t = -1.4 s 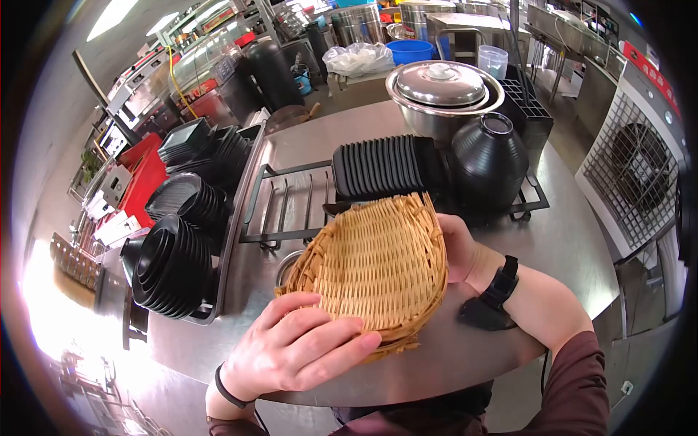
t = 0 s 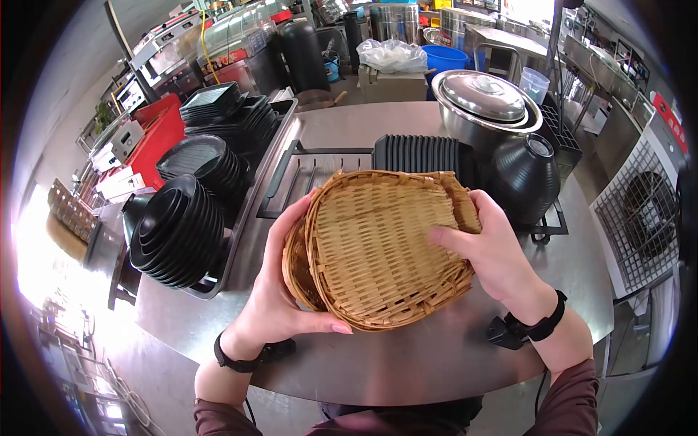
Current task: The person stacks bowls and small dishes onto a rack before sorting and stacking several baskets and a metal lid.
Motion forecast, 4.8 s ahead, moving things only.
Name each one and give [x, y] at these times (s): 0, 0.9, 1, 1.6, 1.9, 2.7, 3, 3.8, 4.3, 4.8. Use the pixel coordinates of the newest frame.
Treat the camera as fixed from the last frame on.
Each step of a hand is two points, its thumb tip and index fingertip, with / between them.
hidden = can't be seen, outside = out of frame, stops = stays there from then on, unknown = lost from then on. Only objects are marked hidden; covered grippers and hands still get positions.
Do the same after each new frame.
stack of woven bamboo baskets: [390, 247] [381, 229] [376, 220] [312, 251] [309, 260] [257, 172] [258, 187] [245, 213] stops
stack of woven bamboo baskets: [298, 267] [293, 249] [288, 243] [312, 281] [307, 284] [163, 193] [168, 193] [184, 191] [184, 192] [252, 203]
left hand: [351, 339]/[305, 197] [320, 279]/[289, 194] [308, 268]/[281, 191] [319, 288]/[311, 207] [319, 296]/[315, 206] [155, 236]/[124, 213] [162, 233]/[131, 209] [176, 231]/[141, 204] [169, 234]/[139, 205] [233, 227]/[203, 183]
right hand: [432, 225]/[444, 207] [448, 225]/[432, 208] [462, 211]/[444, 189] [444, 210]/[443, 169] [441, 217]/[437, 176] [349, 152]/[359, 138] [334, 156]/[338, 165] [380, 202]/[377, 190] [372, 180]/[375, 173] [325, 185]/[343, 166]

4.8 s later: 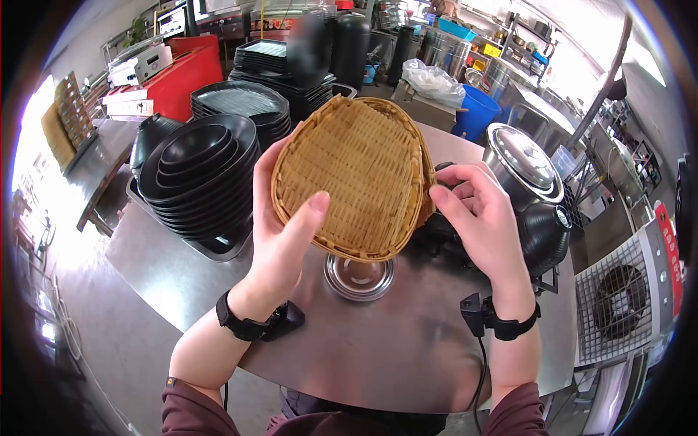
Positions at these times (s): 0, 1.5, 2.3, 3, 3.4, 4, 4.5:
stack of woven bamboo baskets: [351, 180] [363, 189] [381, 177] [385, 163] stops
small round metal lid: [359, 272] [359, 272] [359, 272] [359, 272] [359, 272] [362, 277] [365, 236]
left hand: [323, 197]/[292, 134] [297, 194]/[300, 151] [347, 207]/[319, 144] [329, 199]/[330, 181] [337, 207]/[338, 185] [339, 204]/[344, 189] [392, 304]/[355, 173]
right hand: [430, 192]/[439, 179] [435, 194]/[439, 221] [432, 193]/[424, 185] [448, 164]/[447, 170] [414, 230]/[413, 215] [372, 310]/[360, 239] [360, 253]/[388, 203]

